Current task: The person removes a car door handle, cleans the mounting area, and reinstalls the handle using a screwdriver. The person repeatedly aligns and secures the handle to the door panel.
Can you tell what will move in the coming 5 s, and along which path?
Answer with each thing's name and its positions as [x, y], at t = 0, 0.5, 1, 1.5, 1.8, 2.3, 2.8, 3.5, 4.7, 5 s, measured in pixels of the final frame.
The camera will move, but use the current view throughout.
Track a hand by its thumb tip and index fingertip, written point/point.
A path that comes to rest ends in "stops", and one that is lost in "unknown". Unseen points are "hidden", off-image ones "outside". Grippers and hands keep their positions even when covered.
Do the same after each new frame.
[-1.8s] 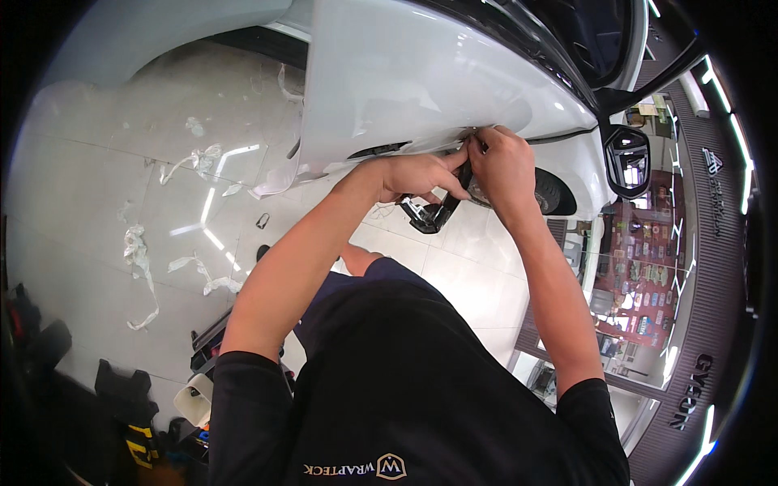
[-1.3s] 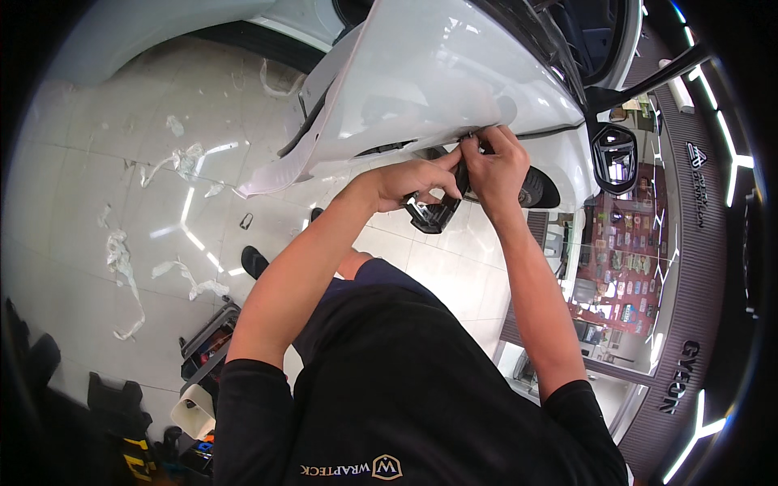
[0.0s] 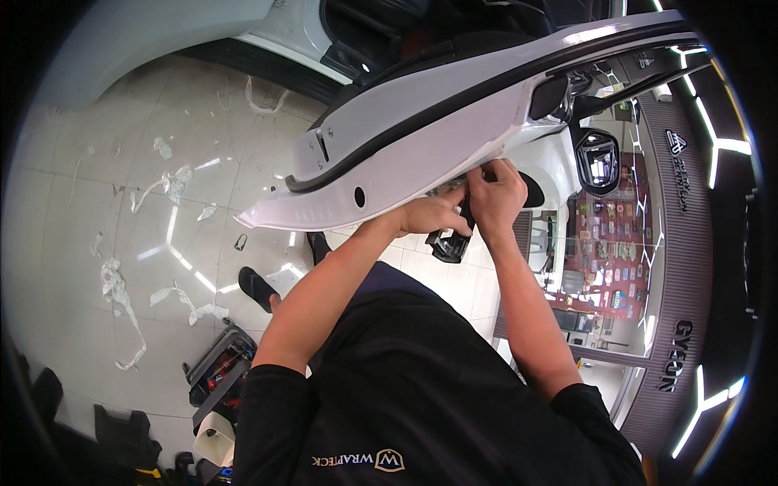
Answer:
left hand: [468, 233]/[470, 174] [467, 232]/[466, 173] [470, 232]/[465, 182] [463, 231]/[458, 170] [465, 232]/[454, 172] [468, 227]/[459, 173] [467, 232]/[458, 176] [463, 227]/[450, 168] stops

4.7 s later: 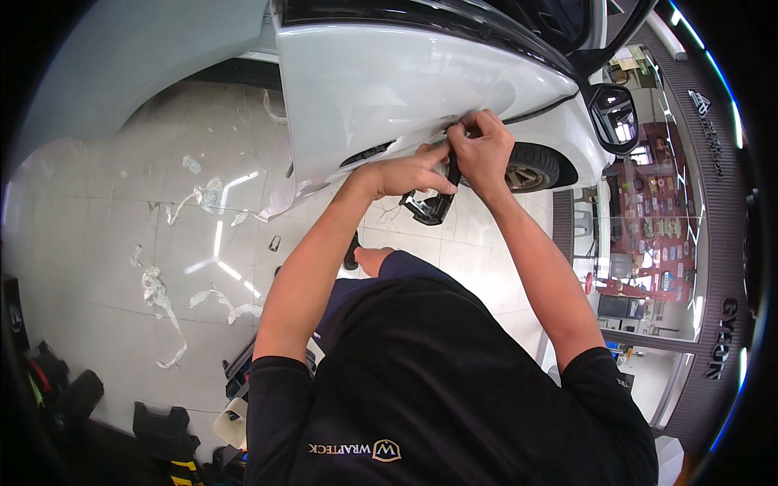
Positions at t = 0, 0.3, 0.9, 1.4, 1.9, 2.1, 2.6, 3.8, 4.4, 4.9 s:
left hand: [454, 192]/[449, 139] [456, 192]/[446, 137] [454, 191]/[451, 145] [455, 190]/[449, 143] [452, 190]/[446, 138] [450, 188]/[443, 136] [450, 190]/[443, 140] [448, 175]/[440, 129] [449, 176]/[445, 131] [454, 147]/[447, 129]
right hand: [457, 125]/[463, 126] [477, 125]/[480, 124] [454, 126]/[460, 126] [455, 123]/[460, 126] [459, 123]/[463, 124] [458, 124]/[462, 126] [457, 129]/[461, 122] [455, 127]/[460, 127] [463, 131]/[467, 132] [464, 133]/[470, 134]

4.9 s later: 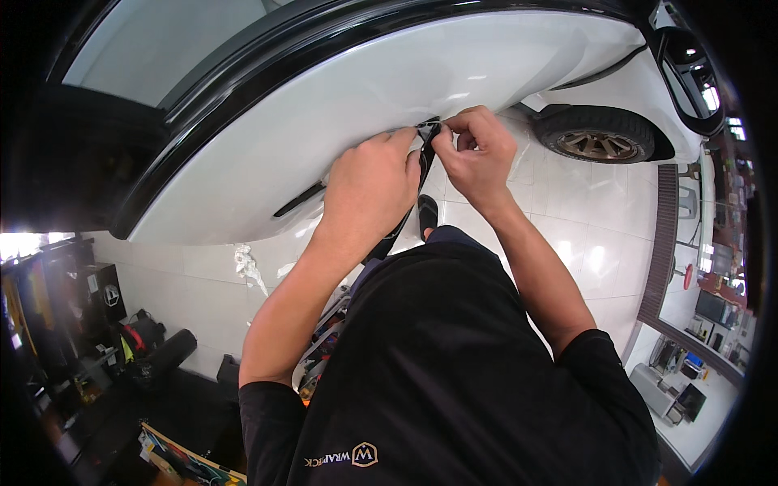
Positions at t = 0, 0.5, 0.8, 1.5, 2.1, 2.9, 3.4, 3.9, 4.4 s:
glossy black car door handle: [413, 192] [422, 161] [423, 152] [424, 141] [418, 142] [421, 148] [421, 145] [421, 145] [402, 198]
left hand: [415, 156]/[410, 133] [418, 139]/[408, 140] [415, 149]/[402, 144] [420, 133]/[404, 138] [411, 138]/[403, 142] [416, 145]/[409, 138] [422, 148]/[415, 142] [434, 160]/[428, 154] [376, 185]/[365, 182]
right hand: [444, 128]/[450, 129] [442, 144]/[450, 143] [433, 148]/[440, 145] [423, 154]/[432, 152] [438, 146]/[440, 139] [436, 139]/[418, 130] [434, 148]/[421, 137] stops

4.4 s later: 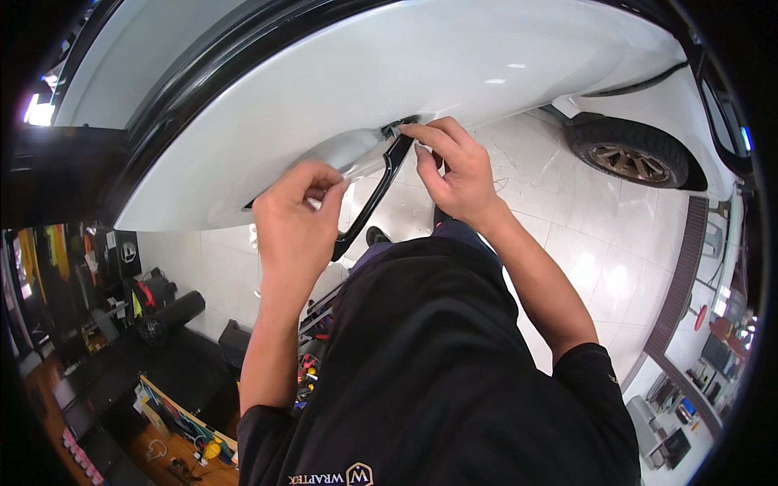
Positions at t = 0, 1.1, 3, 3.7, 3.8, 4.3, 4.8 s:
glossy black car door handle: [376, 198] [395, 141] [402, 157] [384, 153] stops
left hand: [343, 184]/[333, 180] [398, 173]/[391, 134] [394, 180]/[385, 140] [367, 176]/[372, 137] [374, 175]/[378, 135] [395, 157]/[388, 127] [393, 155]/[387, 127]
right hand: [425, 150]/[408, 131] [437, 116]/[432, 104] [433, 129]/[406, 127] [417, 150]/[415, 121] [416, 146]/[415, 119] [430, 137]/[420, 120] [430, 133]/[420, 121]

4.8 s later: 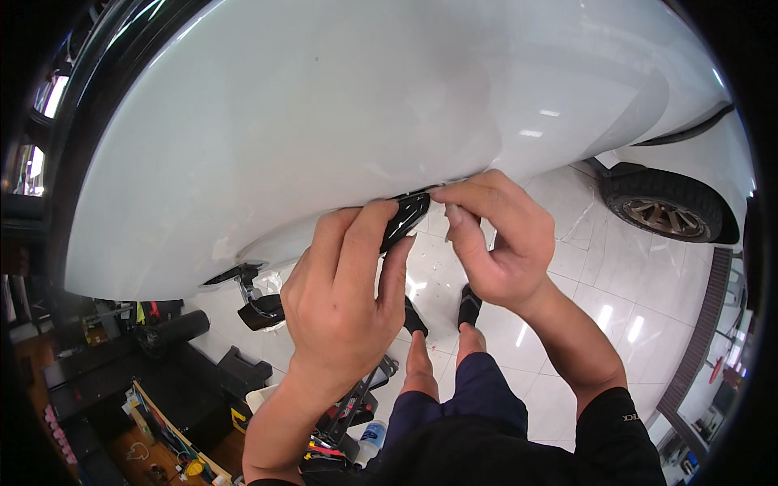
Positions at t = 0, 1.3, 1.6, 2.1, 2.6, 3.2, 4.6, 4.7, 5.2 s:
glossy black car door handle: [389, 233] [392, 186] [324, 282] [324, 282] [324, 282] [349, 253] [360, 249] stops
red and black screwdriver: hidden hidden hidden hidden hidden [549, 248] [538, 180] [540, 181] [535, 176]
left hand: [398, 241]/[388, 203] [489, 166]/[467, 137] [362, 395]/[346, 382] [320, 418]/[312, 408] [317, 436]/[312, 430] [407, 258]/[372, 211] [396, 247]/[383, 206] stops
right hand: [455, 211]/[442, 193] [435, 367]/[441, 363] [420, 351]/[423, 342] [410, 372]/[408, 357] [332, 450]/[316, 430] [562, 267]/[556, 250] [558, 186]/[546, 174] [561, 187]/[546, 174] [556, 181]/[540, 169]

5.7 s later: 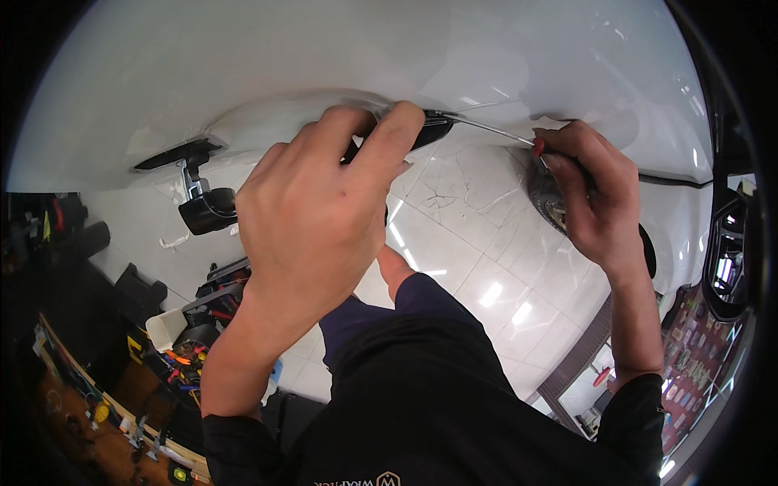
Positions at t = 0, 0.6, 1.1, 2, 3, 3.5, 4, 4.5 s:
glossy black car door handle: [344, 158] [343, 162] [344, 161] [345, 160] [342, 160] [341, 153] [300, 188] [300, 188]
red and black screwdriver: [537, 146] [539, 155] [547, 151] [538, 141] [535, 141] [540, 140] [322, 336] [220, 340]
right hand: [552, 156]/[544, 143] [557, 165]/[547, 148] [561, 161]/[553, 143] [549, 145]/[541, 126] [548, 153]/[541, 132] [557, 154]/[549, 132] [380, 319]/[365, 294] [473, 104]/[477, 112]

